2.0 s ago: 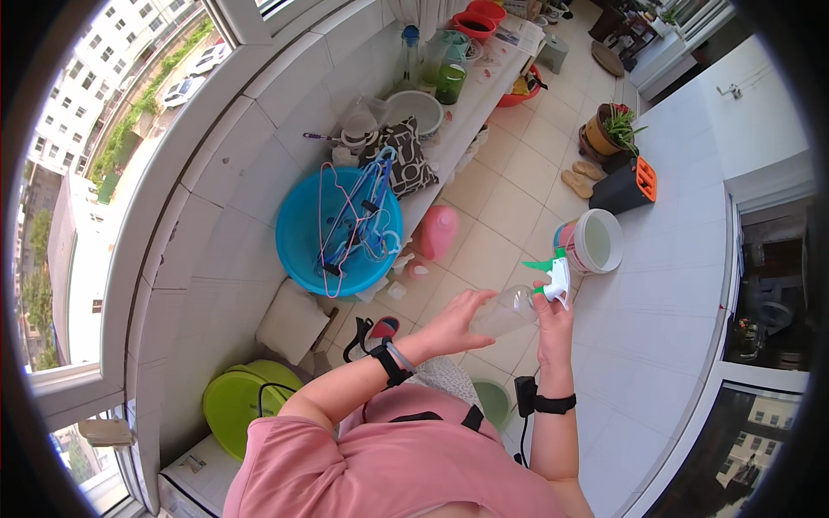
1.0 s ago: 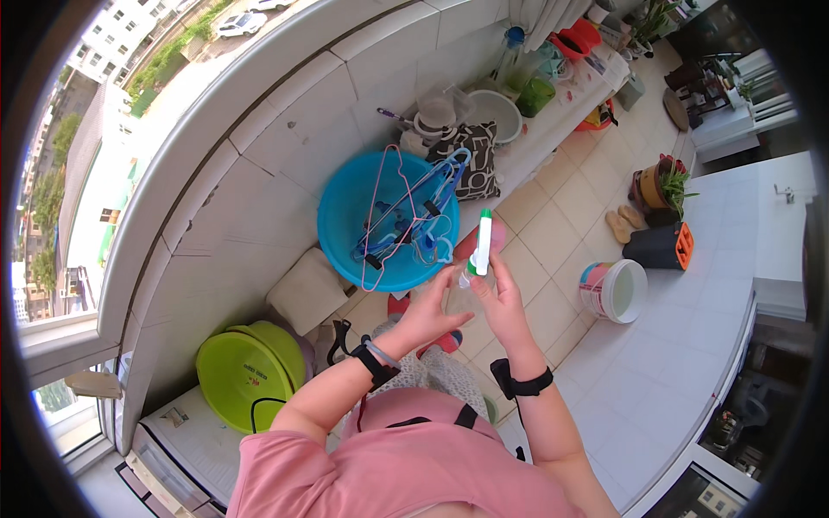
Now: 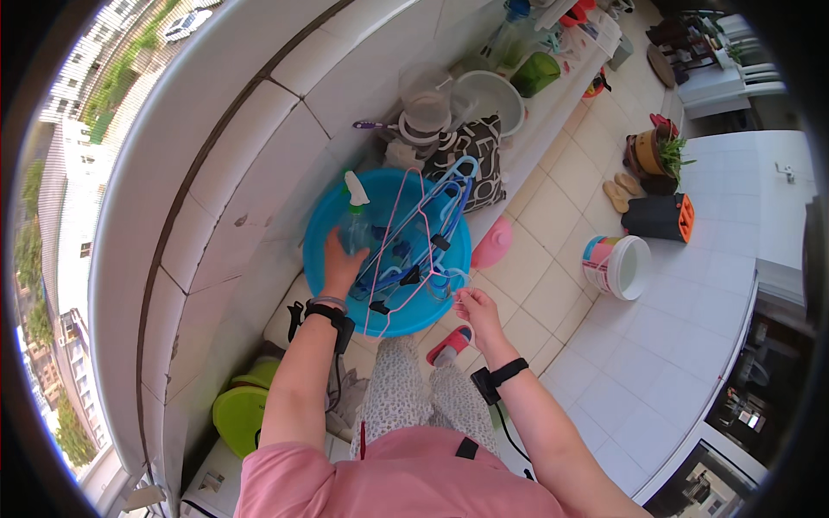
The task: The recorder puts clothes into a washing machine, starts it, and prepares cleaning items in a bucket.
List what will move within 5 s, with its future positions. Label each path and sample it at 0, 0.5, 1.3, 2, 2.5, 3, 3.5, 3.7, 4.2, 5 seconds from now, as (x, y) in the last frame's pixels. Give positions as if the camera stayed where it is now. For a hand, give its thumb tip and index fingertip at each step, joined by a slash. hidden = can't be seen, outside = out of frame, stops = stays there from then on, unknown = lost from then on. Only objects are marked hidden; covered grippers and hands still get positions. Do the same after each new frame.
clear spray bottle with white and green trigger: (355, 225) (366, 210) (366, 203) stops
black and white lettered fabric bag: (469, 163) (469, 163) (463, 167) (518, 177) (510, 203) (497, 219) (485, 230) (484, 230) (546, 263) (611, 341)
left hand: (367, 250)/(337, 226) (376, 232)/(351, 211) (365, 320)/(346, 300) (401, 307)/(391, 290) (497, 247)/(491, 248) (480, 250)/(482, 252) (480, 265)/(480, 262) (479, 267)/(479, 263) (497, 291)/(501, 278) (544, 315)/(538, 292)
right hand: (463, 290)/(459, 291) (469, 280)/(467, 275) (481, 129)/(490, 135) (555, 181)/(548, 181) (507, 237)/(511, 245) (531, 247)/(531, 241) (509, 185)/(512, 184) (508, 189)/(511, 192) (601, 248)/(596, 251) (672, 334)/(669, 337)

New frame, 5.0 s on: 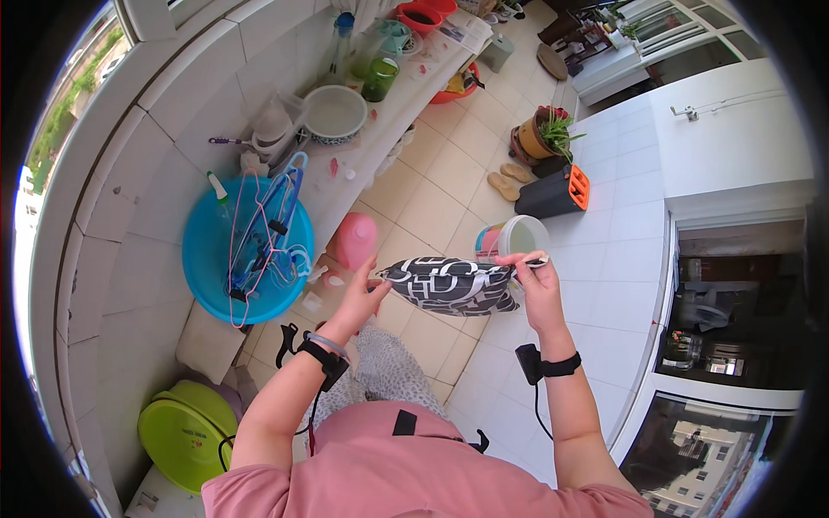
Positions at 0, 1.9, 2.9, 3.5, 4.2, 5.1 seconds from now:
black and white lettered fabric bag: (452, 285) (444, 125) (359, 111) (322, 115) stops
small white bottle cap: (350, 174) (350, 174) (350, 174) (350, 174) (350, 174) (399, 161)
left hand: (384, 279)/(377, 259) (422, 132)/(420, 130) (358, 142)/(353, 141) (310, 141)/(309, 142) (336, 167)/(326, 175) (399, 158)/(397, 164)
right hand: (523, 259)/(522, 263) (482, 126)/(482, 123) (375, 82)/(372, 82) (321, 82)/(320, 81) (355, 79)/(344, 72) (421, 148)/(407, 139)

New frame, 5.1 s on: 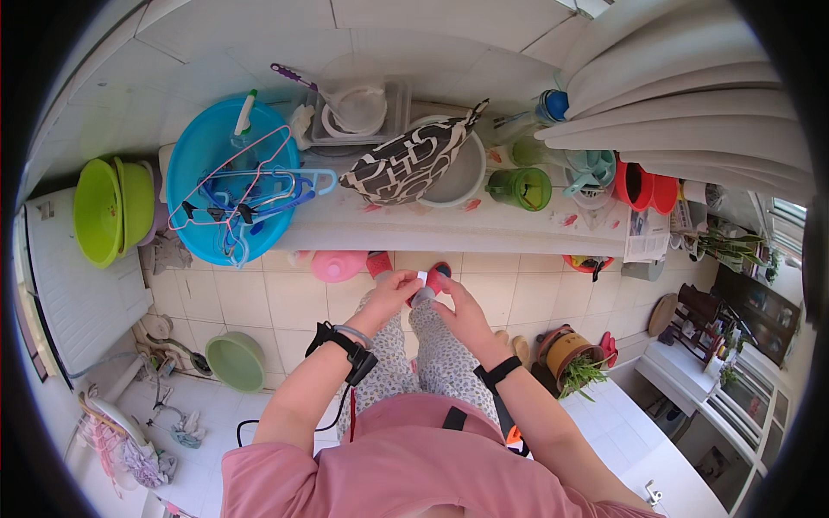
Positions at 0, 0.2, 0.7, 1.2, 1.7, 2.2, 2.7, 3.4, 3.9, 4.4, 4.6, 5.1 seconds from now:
small white bottle cap: (422, 277) (434, 300) (539, 338) (589, 338) (623, 306) (693, 242) (648, 245) hidden hidden hidden hidden hidden
left hand: (419, 280)/(417, 276) (431, 303)/(433, 304) (430, 330)/(429, 332) (471, 347)/(466, 337) (494, 299)/(487, 290) (537, 300)/(531, 295) (552, 324)/(546, 319) (468, 382)/(459, 375) (429, 408)/(420, 404) (393, 414)/(380, 412) (391, 414)/(375, 414) (345, 445)/(333, 446)
right hand: (438, 306)/(443, 282) (436, 313)/(438, 292) (541, 348)/(544, 334) (590, 345)/(595, 336) (628, 312)/(628, 304) (699, 246)/(697, 244) (652, 245)/(650, 245) (577, 286)/(574, 277) (502, 290)/(503, 282) (447, 225)/(444, 219) (412, 234)/(411, 224) (310, 311)/(309, 303)

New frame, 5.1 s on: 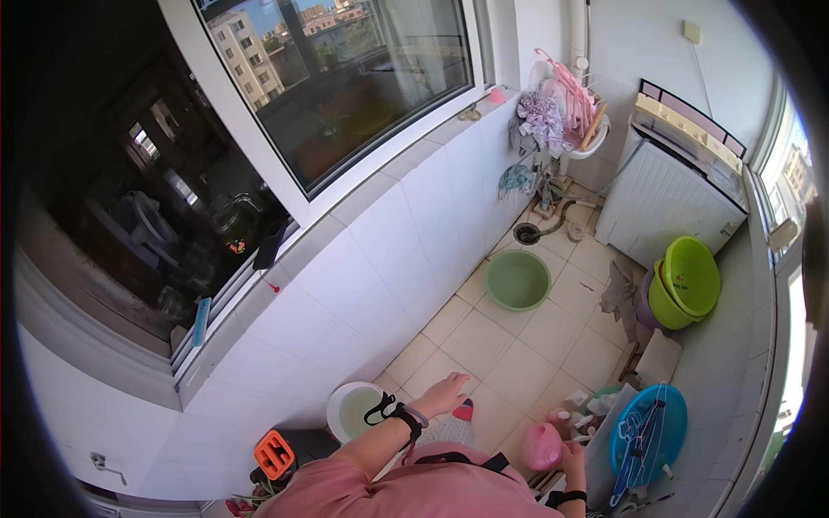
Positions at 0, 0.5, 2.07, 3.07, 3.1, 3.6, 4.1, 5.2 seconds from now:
metal scissors with tan handles: (469, 114) (469, 114) (446, 216) (519, 454) (519, 455) (484, 434) (457, 364) (468, 380)
left hand: (464, 396)/(465, 378) (434, 298)/(432, 293) (435, 235)/(437, 237) (516, 459)/(520, 454) (519, 462)/(523, 458) (494, 435)/(484, 443) (462, 375)/(464, 373) (478, 387)/(468, 398)
right hand: (564, 445)/(565, 443) (527, 334)/(529, 336) (492, 196)/(489, 199) (467, 347)/(462, 346) (468, 344)/(462, 343) (479, 268)/(471, 261) (497, 129)/(498, 115) (475, 115)/(479, 103)

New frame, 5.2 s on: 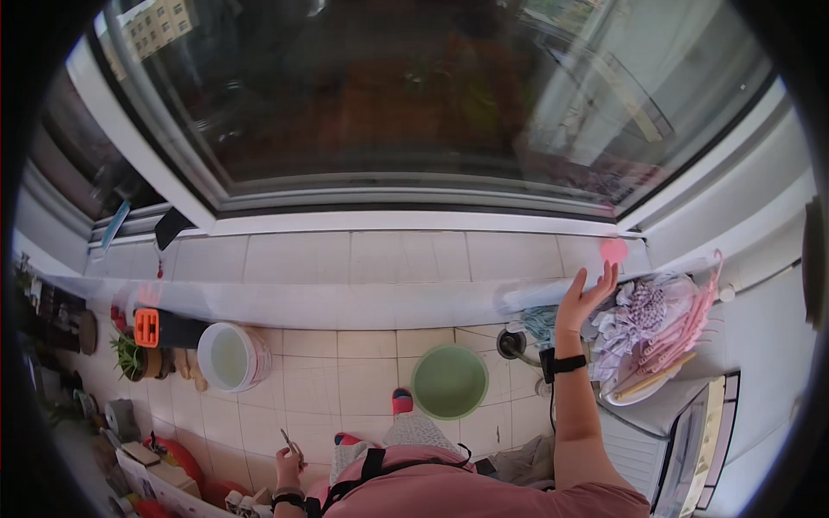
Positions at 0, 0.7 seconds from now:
metal scissors with tan handles: (293, 447) (262, 478)
left hand: (297, 454)/(288, 448) (274, 486)/(268, 483)
right hand: (583, 270)/(605, 262) (268, 364)/(259, 347)

